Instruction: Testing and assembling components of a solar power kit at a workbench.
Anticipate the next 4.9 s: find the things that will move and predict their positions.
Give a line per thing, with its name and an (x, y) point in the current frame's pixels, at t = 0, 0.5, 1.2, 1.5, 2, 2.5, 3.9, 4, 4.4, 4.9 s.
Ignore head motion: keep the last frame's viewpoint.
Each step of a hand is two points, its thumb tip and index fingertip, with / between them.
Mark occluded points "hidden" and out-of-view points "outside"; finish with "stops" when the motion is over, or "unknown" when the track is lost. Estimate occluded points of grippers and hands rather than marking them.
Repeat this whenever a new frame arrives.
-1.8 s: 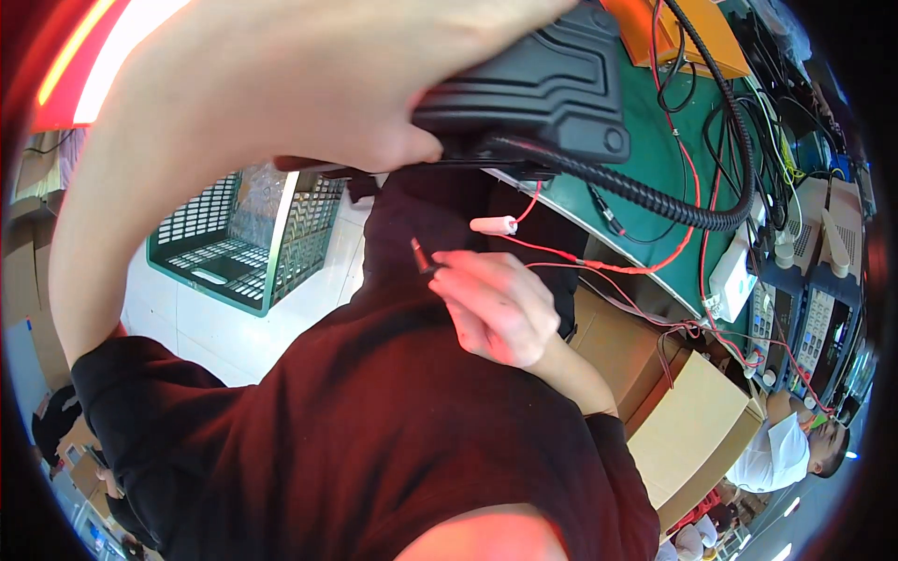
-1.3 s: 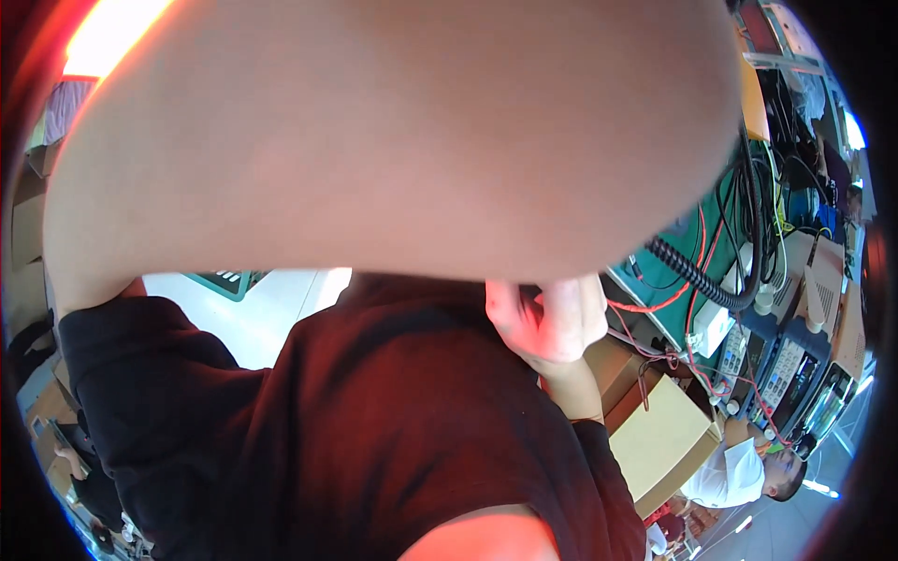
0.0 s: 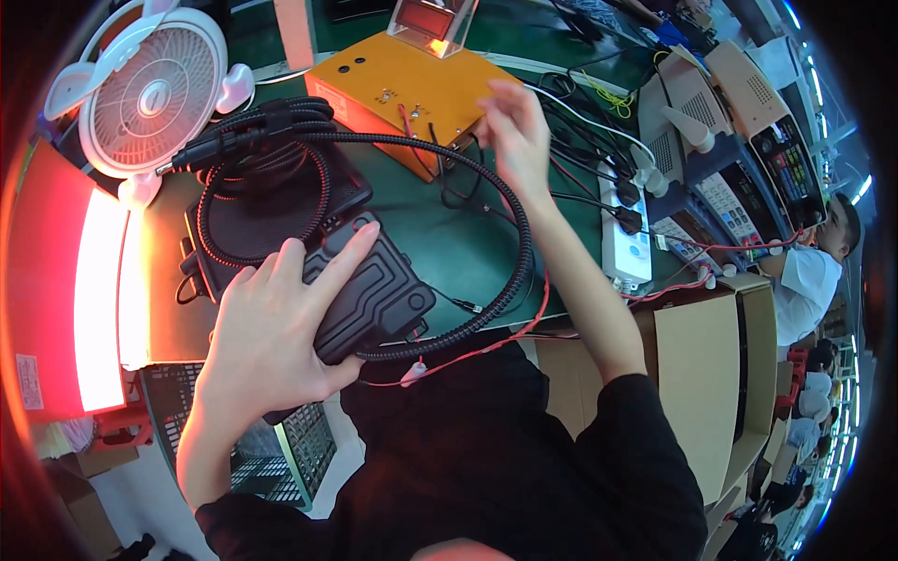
coiled black corrugated cable: (262, 161) (262, 161) (262, 161) (262, 161) (262, 161) (262, 161) (419, 39) (416, 39) (405, 49) (404, 35)
red test lead: (540, 311) (542, 294) (537, 294) (535, 301) (541, 289) (534, 266) stops
left hand: (342, 356)/(372, 228) (350, 357)/(358, 227) (379, 360)/(425, 264) (375, 351)/(425, 275) (399, 354)/(424, 273) (423, 350)/(432, 275) stops
right hand: (488, 109)/(490, 88) (385, 407)/(369, 383) (344, 407)/(344, 392) (344, 403)/(324, 382) (358, 401)/(348, 394) (453, 449)/(407, 413) (404, 17)/(362, 16) (407, 17)/(365, 17) (376, 29)/(356, 16) (454, 58)/(439, 60)

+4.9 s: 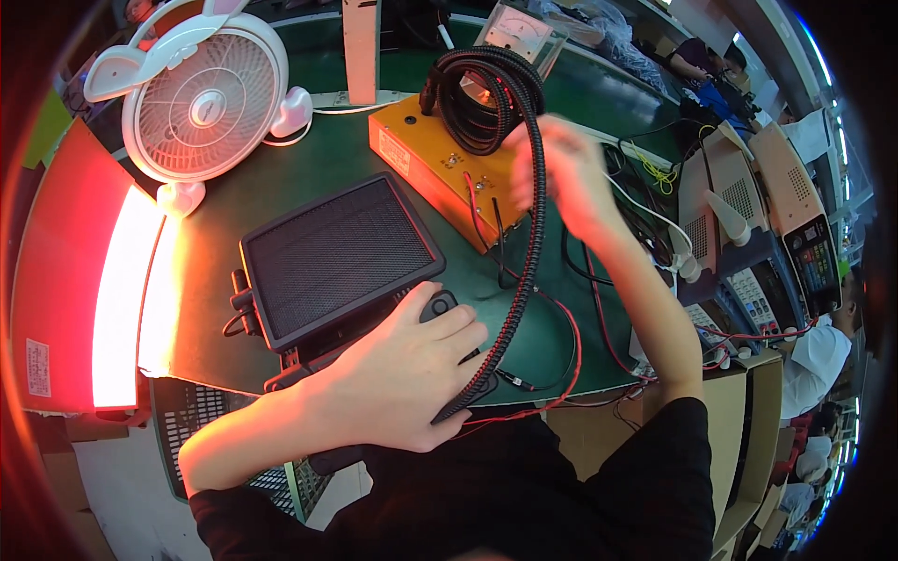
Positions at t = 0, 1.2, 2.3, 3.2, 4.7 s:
black plastic case with solar panel lid: (362, 311) (366, 310) (369, 317) (380, 315) (140, 281)
coiled black corrugated cable: (480, 98) (480, 98) (360, 114) (355, 156) (355, 156)
left hand: (465, 415)/(489, 353) (461, 413)/(487, 354) (366, 428)/(319, 328) (297, 356)/(300, 324) (96, 312)/(102, 297)
right hand: (533, 133)/(518, 132) (430, 174)/(427, 127) (379, 149)/(361, 129) (471, 229)/(472, 162) (454, 240)/(472, 173)

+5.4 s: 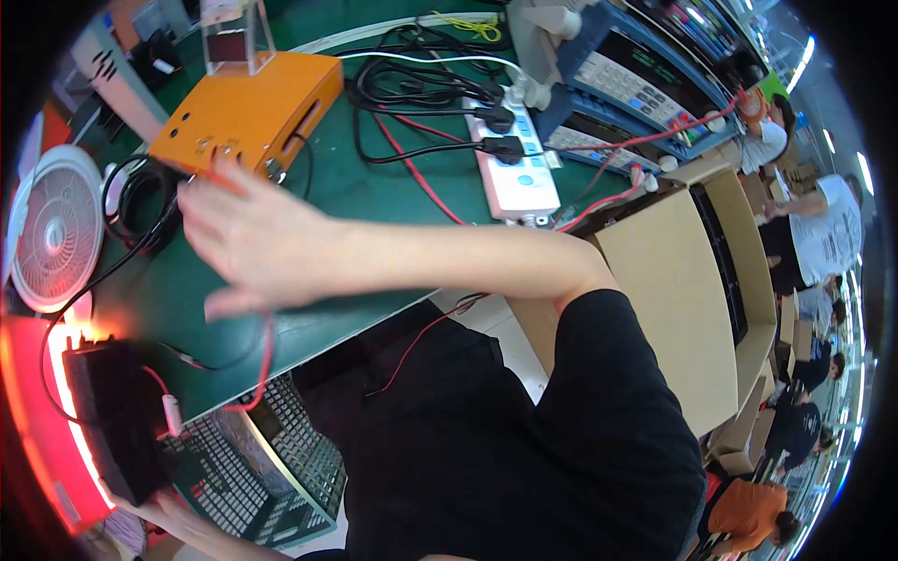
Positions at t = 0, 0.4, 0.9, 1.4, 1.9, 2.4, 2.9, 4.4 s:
black plastic case with solar panel lid: (119, 418) (133, 380) (128, 403) (110, 405) (105, 355) (143, 347) (96, 294) (184, 168)
coiled black corrugated cable: (143, 205) (143, 205) (148, 209) (144, 292) (146, 331) (197, 388) (152, 340) (259, 246)
red test lead: (267, 351) (361, 295) (383, 276) stops
left hand: (94, 463)/(81, 455) (102, 507)/(92, 473) (122, 522)/(107, 467) (135, 495)/(121, 459) (196, 356)/(219, 332) (246, 393)/(291, 379) (192, 408)/(148, 429) (312, 350)/(326, 312)
right hand: (218, 315)/(200, 225) (391, 387)/(379, 373) (186, 259)/(154, 210) (105, 297)/(126, 280) (104, 346)/(160, 328) (188, 238)/(182, 173) (180, 417)/(61, 193) (367, 276)/outside

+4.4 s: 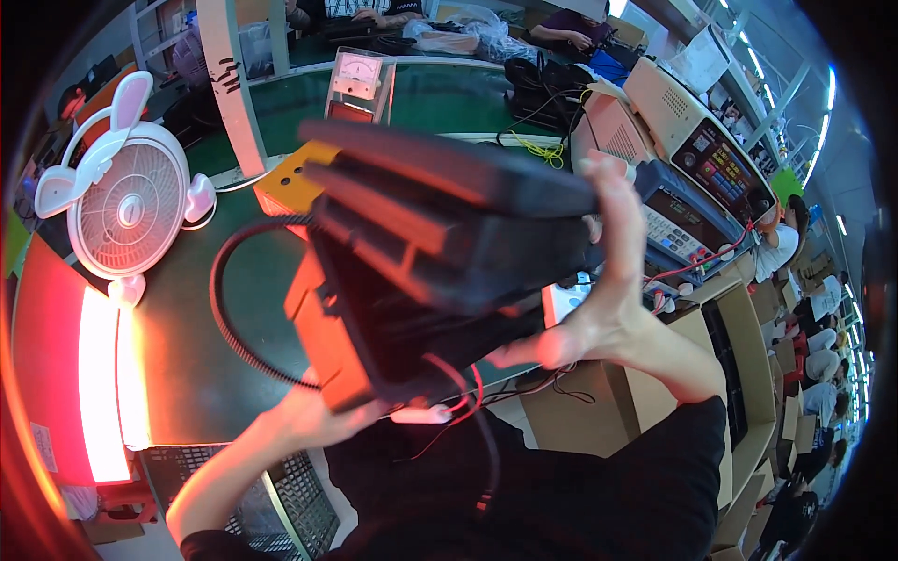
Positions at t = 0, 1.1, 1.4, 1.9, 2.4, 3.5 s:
black plastic case with solar panel lid: (435, 259) (288, 41) (270, 102) (235, 124) stops
left hand: (385, 409)/(404, 380) (386, 339)/(374, 341) (389, 332)/(377, 336) (382, 331)/(376, 333) (370, 303)/(362, 309) (364, 297)/(348, 301)
right hand: (486, 359)/(599, 162) (304, 51)/(260, 13) (274, 103)/(256, 66) (303, 200)/(282, 164) (453, 369)/(446, 314) (371, 392)/(366, 385)

